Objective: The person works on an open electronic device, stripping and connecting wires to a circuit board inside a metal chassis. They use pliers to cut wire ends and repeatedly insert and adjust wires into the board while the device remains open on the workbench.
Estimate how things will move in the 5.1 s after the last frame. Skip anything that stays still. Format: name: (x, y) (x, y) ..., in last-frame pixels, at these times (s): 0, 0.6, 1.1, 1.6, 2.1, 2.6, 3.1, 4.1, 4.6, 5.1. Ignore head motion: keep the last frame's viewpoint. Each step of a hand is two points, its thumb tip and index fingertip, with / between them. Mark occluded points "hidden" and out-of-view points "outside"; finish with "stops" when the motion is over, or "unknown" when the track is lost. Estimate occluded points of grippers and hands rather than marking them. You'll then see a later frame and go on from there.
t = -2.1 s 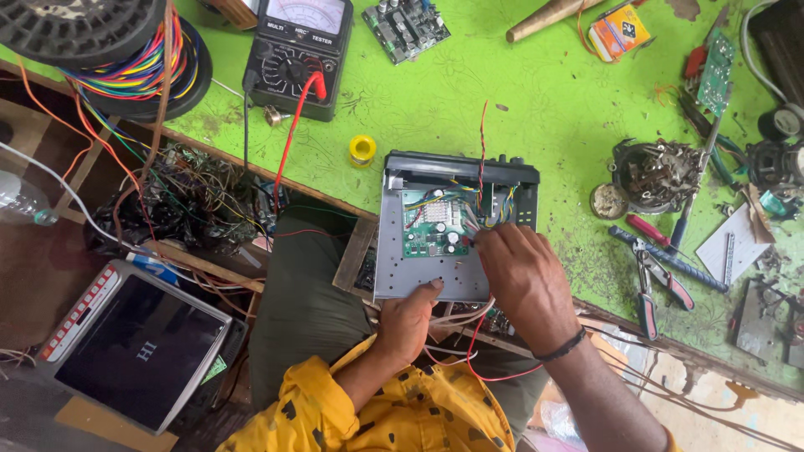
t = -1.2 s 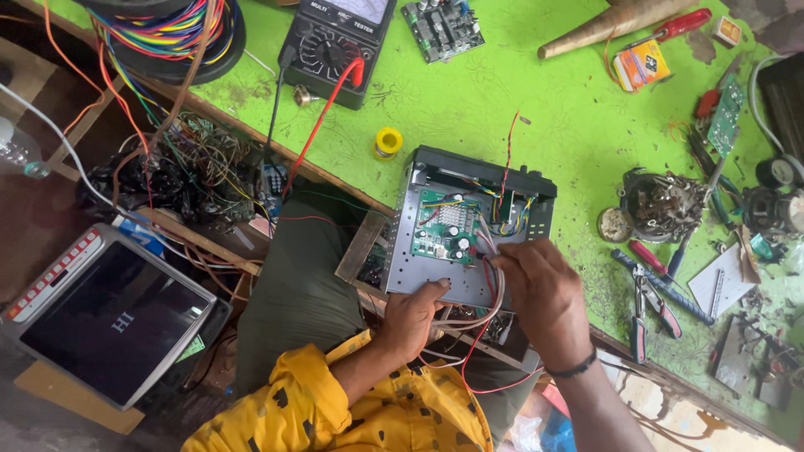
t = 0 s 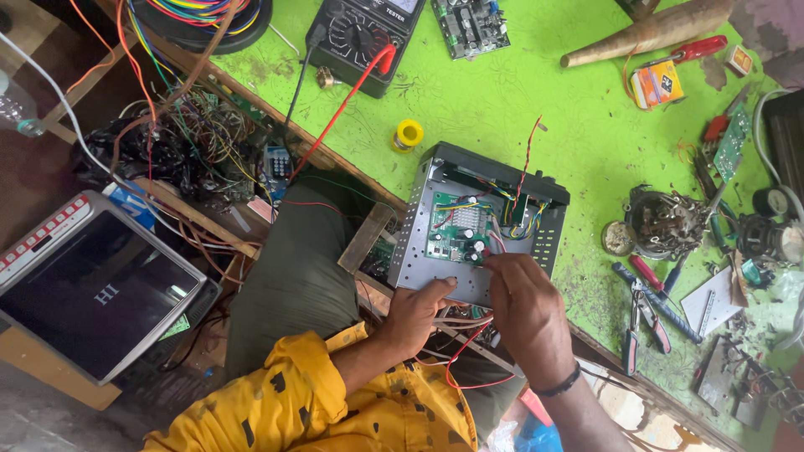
left hand: (450, 281)/(458, 271) (450, 283)/(458, 270) (449, 285)/(454, 276) (450, 285)/(457, 283) (439, 286)/(442, 279) (446, 284)/(452, 276) (452, 283)/(463, 276) (451, 283)/(459, 282) (453, 282)/(462, 268) (452, 281)/(464, 270)
right hand: (495, 275)/(490, 265) (492, 284)/(491, 265) (478, 279)/(485, 268) (483, 280)/(484, 270) (493, 277)/(494, 251) (505, 265)/(502, 236) (505, 277)/(495, 256) (507, 264)/(505, 251) (499, 273)/(500, 260) (496, 284)/(499, 278)

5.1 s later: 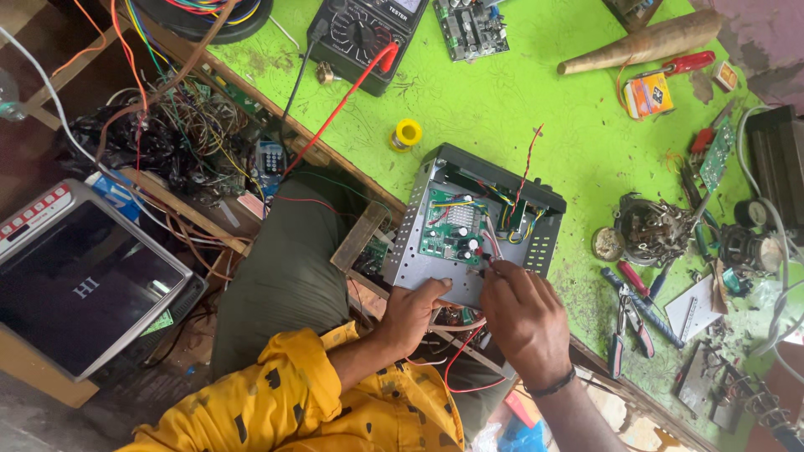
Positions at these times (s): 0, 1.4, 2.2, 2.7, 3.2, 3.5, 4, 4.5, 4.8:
green circuit board with heatsink and wires: (454, 227) (451, 228) (454, 230) (455, 230) (456, 231) (456, 231) (473, 237) (458, 236) (456, 236)
right hand: (487, 286)/(490, 280) (500, 276)/(491, 265) (477, 288)/(481, 269) (482, 280)/(484, 268) (492, 262)/(503, 246) (481, 256)/(497, 250) (508, 254)/(509, 261) (495, 259)/(504, 262) (491, 261)/(500, 248)

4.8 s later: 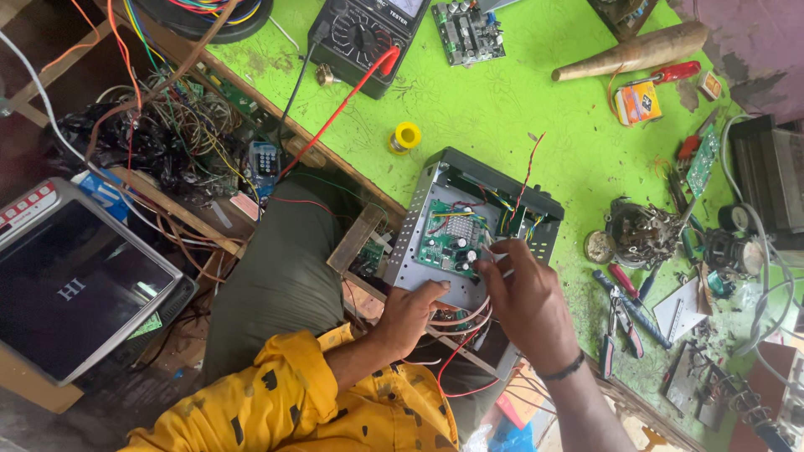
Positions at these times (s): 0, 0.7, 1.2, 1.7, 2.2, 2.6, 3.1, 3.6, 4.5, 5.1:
green circuit board with heatsink and wires: (452, 239) (446, 239) (446, 239) (446, 239) (469, 232) (394, 243) (358, 232) (357, 230) (364, 235) (377, 245)
open metal chassis with black front panel: (471, 235) (467, 236) (466, 236) (467, 235) (463, 233) (443, 243) (401, 231) (400, 228) (413, 235) (429, 247)
small black spacer: hidden hidden hidden hidden hidden (464, 275) hidden hidden hidden (565, 278)
left hand: (442, 285)/(450, 271) (439, 286)/(448, 277) (438, 287)/(447, 277) (436, 286)/(444, 272) (432, 283)/(439, 277) (407, 287)/(409, 279) (377, 272)/(386, 272) (374, 272)/(380, 259) (386, 272)/(393, 265) (395, 287)/(402, 286)
right hand: (486, 263)/(495, 251) (477, 283)/(478, 262) (484, 277)/(481, 258) (457, 283)/(473, 246) (464, 289)/(491, 262) (478, 292)/(472, 272) (451, 284)/(454, 275) (447, 284)/(450, 275) (448, 292)/(454, 282) (560, 281)/(565, 271)

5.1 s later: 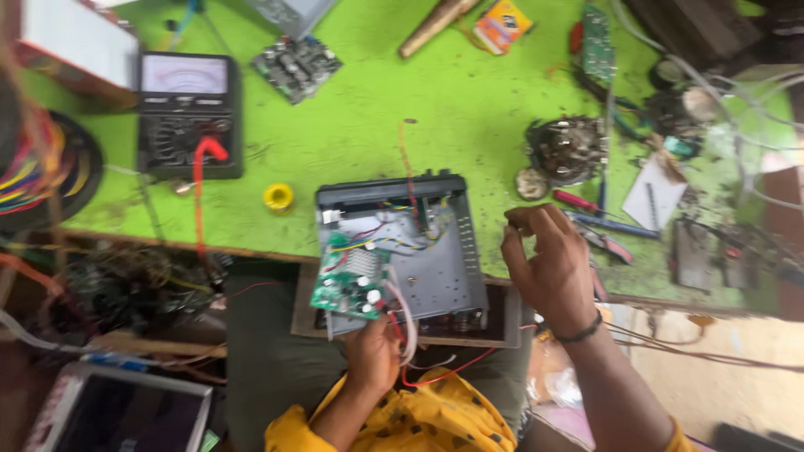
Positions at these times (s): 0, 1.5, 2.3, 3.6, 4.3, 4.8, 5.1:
left hand: (386, 306)/(393, 301) (389, 306)/(396, 297) (383, 301)/(384, 289) (375, 301)/(367, 280) (375, 298)/(372, 282) (378, 296)/(372, 276) (379, 299)/(381, 286)
right hand: (509, 233)/(509, 221) (594, 155)/(598, 146) (590, 138)/(601, 122) (589, 150)/(614, 134) (600, 151)/(602, 143) (603, 145)/(601, 149) (622, 151)/(625, 152)

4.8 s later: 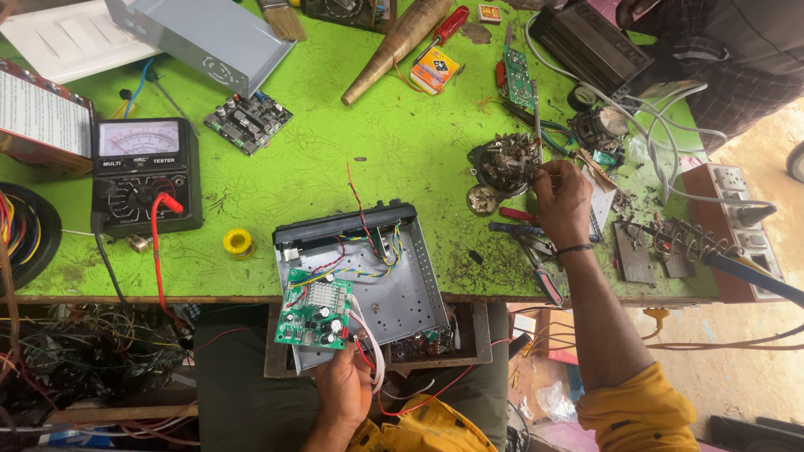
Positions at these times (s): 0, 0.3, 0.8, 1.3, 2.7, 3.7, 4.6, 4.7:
green circuit board with heatsink and wires: (314, 310) (316, 312) (318, 313) (329, 313) (346, 303) (358, 293) stops
open metal chassis with black front panel: (358, 284) (359, 286) (360, 286) (372, 285) (388, 271) (393, 261) stops
left hand: (352, 331)/(344, 312) (354, 334)/(355, 321) (357, 340)/(353, 324) (365, 333)/(366, 326) (379, 334)/(378, 323) (388, 322)/(393, 316) (391, 321)/(392, 310) (390, 320)/(394, 310)
right hand: (539, 163)/(538, 167) (555, 167)/(558, 167) (551, 177)/(552, 167) (547, 190)/(541, 186) (398, 311)/(385, 306) (487, 250)/(487, 243) (404, 307)/(392, 294) (403, 310)/(391, 297)

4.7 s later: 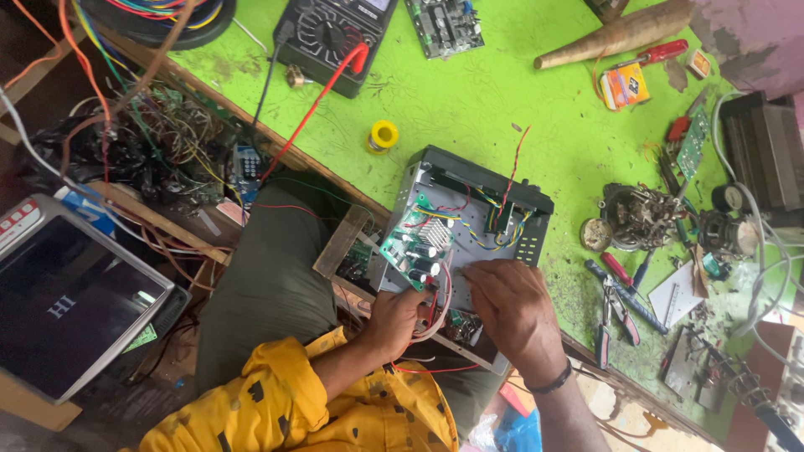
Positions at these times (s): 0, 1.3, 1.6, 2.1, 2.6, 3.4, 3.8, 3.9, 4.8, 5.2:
green circuit board with heatsink and wires: (417, 244) (422, 245) (423, 244) (423, 242) (426, 243) (445, 243) (441, 242) (440, 241) (435, 238) (431, 240)
right hand: (470, 288)/(468, 271) (470, 285)/(472, 262) (471, 289)/(466, 262) (430, 315)/(453, 284) (438, 299)/(449, 286) (478, 282)/(482, 272) (475, 283)/(477, 269) (472, 288)/(477, 271) (464, 285)/(466, 270) (464, 284)/(462, 269)

